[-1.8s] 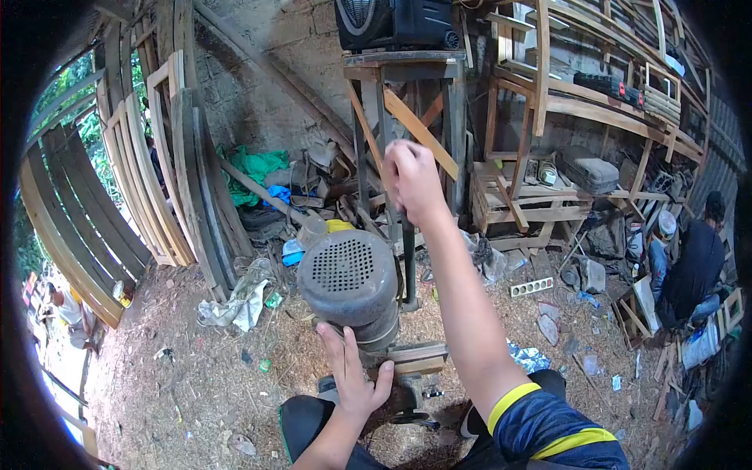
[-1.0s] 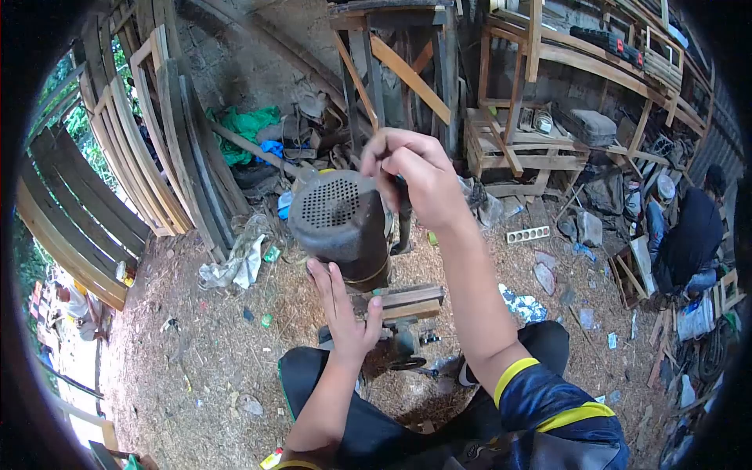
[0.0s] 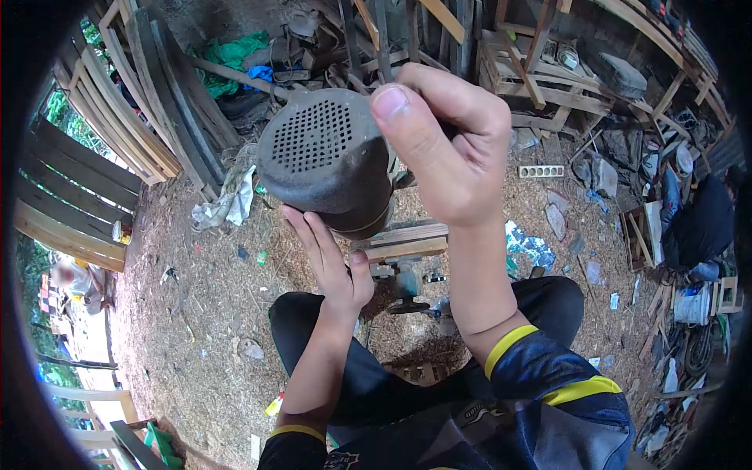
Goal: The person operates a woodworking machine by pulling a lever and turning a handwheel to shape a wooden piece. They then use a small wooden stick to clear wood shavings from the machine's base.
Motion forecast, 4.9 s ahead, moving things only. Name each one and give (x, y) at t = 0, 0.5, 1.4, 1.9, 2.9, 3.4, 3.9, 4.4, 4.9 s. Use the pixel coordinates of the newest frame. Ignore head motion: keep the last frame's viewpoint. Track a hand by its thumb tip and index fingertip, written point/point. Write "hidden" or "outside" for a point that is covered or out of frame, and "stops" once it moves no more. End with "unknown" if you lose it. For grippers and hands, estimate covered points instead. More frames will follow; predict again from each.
machine lever with black grip: (429, 147) (447, 179) (343, 305) (361, 138) hidden hidden hidden hidden (315, 67)
left hand: (362, 253)/(302, 208) (349, 251)/(308, 208) (320, 270)/(287, 217) (311, 273)/(291, 219) (271, 290)/(288, 242) (263, 288)/(256, 234) (258, 287)/(249, 233) (268, 291)/(259, 242) (328, 286)/(285, 244)
right hand: (372, 95)/(390, 134) (386, 159)/(403, 166) (417, 180)/(417, 166) (401, 114)/(406, 108) (419, 308)/(430, 304) (417, 308)/(427, 306) (416, 308)/(427, 307) (423, 309)/(436, 308) (425, 198)/(428, 200)

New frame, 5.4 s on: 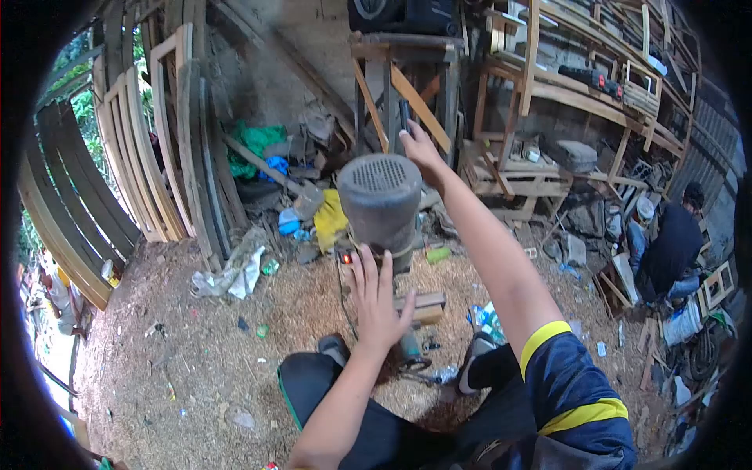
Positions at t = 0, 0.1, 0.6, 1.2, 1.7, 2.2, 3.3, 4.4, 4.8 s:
machine lever with black grip: (407, 127) (405, 117) (417, 128) (438, 138) (481, 143) (485, 146) (476, 143) (476, 213) (463, 213)
left hand: (409, 293)/(385, 253) (413, 294)/(390, 256) (413, 301)/(401, 266) (423, 312)/(425, 292) (422, 309)/(423, 289) (390, 281)/(372, 250) (385, 281)/(372, 251) (377, 283)/(378, 249) (381, 281)/(379, 247)
right hand: (403, 131)/(412, 120) (396, 120)/(409, 110) (400, 91)/(405, 94) (410, 93)/(414, 106) (431, 130)/(423, 140) (431, 128)/(443, 164) (455, 175)/(451, 200) (456, 186)/(448, 199) (462, 202)/(440, 196)

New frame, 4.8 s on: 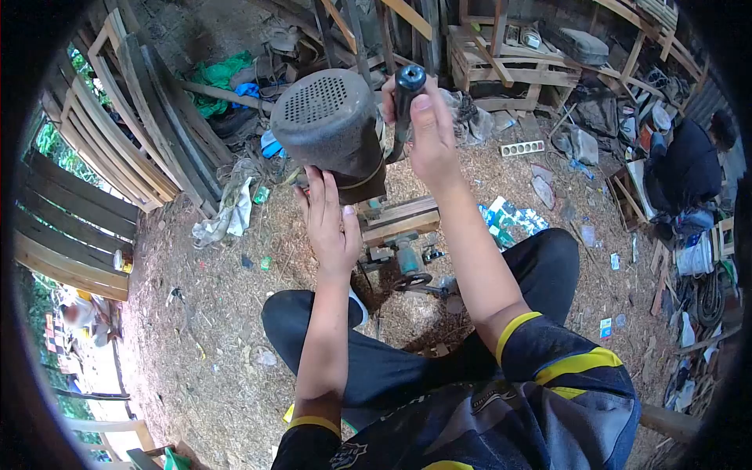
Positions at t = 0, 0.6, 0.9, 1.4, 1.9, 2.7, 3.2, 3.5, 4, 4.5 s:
machine lever with black grip: (402, 115) (379, 71) (406, 115) (384, 56) (402, 107) (370, 130) stops
left hand: (341, 207)/(327, 168) (344, 201)/(325, 163) (342, 206)/(328, 169) (340, 202)/(327, 163) (340, 208)/(329, 170) (308, 207)/(311, 185) (298, 219)/(305, 199) (293, 223)/(304, 204) (286, 222)/(297, 204) (294, 221)/(299, 199)
right hand: (417, 95)/(388, 91) (383, 49)/(371, 48) (422, 121)/(391, 104) (398, 57)/(377, 63) (416, 107)/(386, 104) (444, 238)/(444, 237) (434, 305)/(445, 283) (430, 310)/(442, 283) (431, 309)/(439, 281) (428, 303)/(434, 290)

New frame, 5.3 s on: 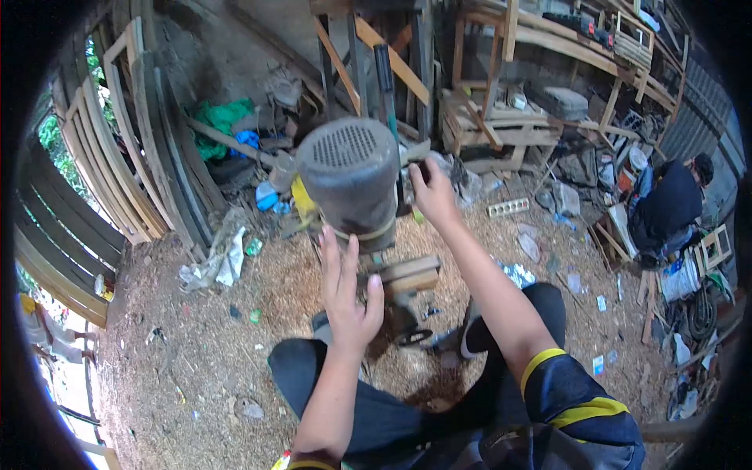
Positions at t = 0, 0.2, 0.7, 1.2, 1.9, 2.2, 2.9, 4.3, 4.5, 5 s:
machine lever with black grip: (388, 100) (387, 81) (399, 105) (424, 144) (439, 142) (444, 145) (457, 158) (440, 186) (434, 175) (459, 178)
left hand: (370, 276)/(354, 236) (375, 273)/(354, 231) (377, 255)/(347, 217) (380, 250)/(346, 212) (369, 248)/(331, 210) (365, 250)/(333, 209) (364, 248)/(333, 209) (347, 257)/(334, 217) (362, 260)/(344, 218) (365, 254)/(326, 217)
right hand: (413, 167)/(416, 163) (381, 66)/(395, 55) (380, 40)/(385, 56) (402, 73)/(410, 105) (433, 120)/(434, 158) (437, 126)/(432, 157) (445, 149)/(437, 170) (460, 175)/(428, 169) (443, 140)/(419, 153) (446, 147)/(431, 170)

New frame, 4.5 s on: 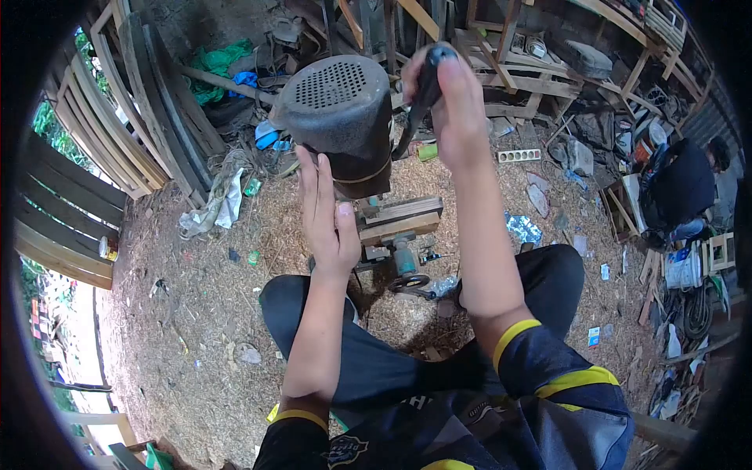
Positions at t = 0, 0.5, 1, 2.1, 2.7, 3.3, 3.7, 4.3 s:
machine lever with black grip: (422, 96) (488, 91) (454, 11) (443, 109) (423, 117) (395, 64) (389, 114) (389, 114)
left hand: (343, 200)/(324, 152) (347, 193)/(302, 151) (354, 134)/(319, 87) (384, 143)/(341, 101) (358, 142)/(324, 96) (337, 159)/(292, 117) (331, 161)/(291, 115) (341, 167)/(290, 114)
right hand: (440, 60)/(411, 76) (443, 67)/(424, 96) (423, 66)/(410, 65) (474, 81)/(440, 137) (440, 140)/(428, 114) (387, 52)/(390, 45) (436, 230)/(439, 224) (426, 319)/(432, 295)

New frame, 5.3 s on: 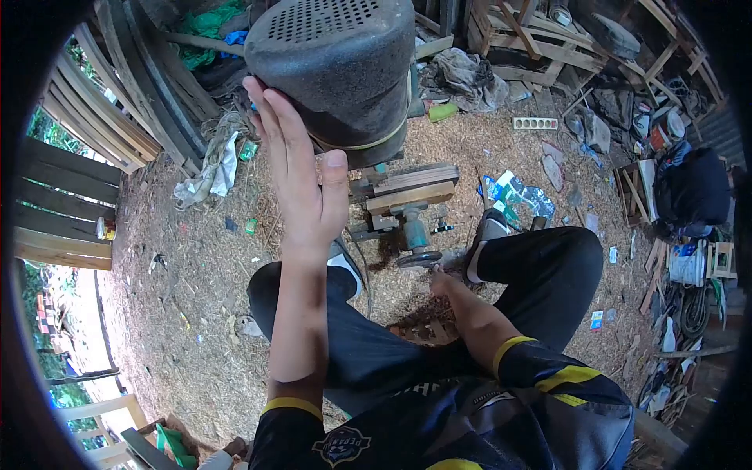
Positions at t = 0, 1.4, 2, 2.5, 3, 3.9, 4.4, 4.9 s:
machine lever with black grip: (415, 76) hidden hidden (513, 40) (482, 113) (534, 75) (483, 22) outside
left hand: (341, 150)/(268, 81) (338, 143)/(271, 90) (353, 142)/(270, 102) (368, 143)/(268, 110) (358, 125)/(260, 104) (349, 127)/(274, 91) (336, 145)/(275, 95) (321, 149)/(273, 88)
right hand: (442, 291)/(439, 283) outside outside outside/(462, 24) (566, 76)/(503, 103) (536, 123)/(484, 68) (442, 68)/(439, 55) outside

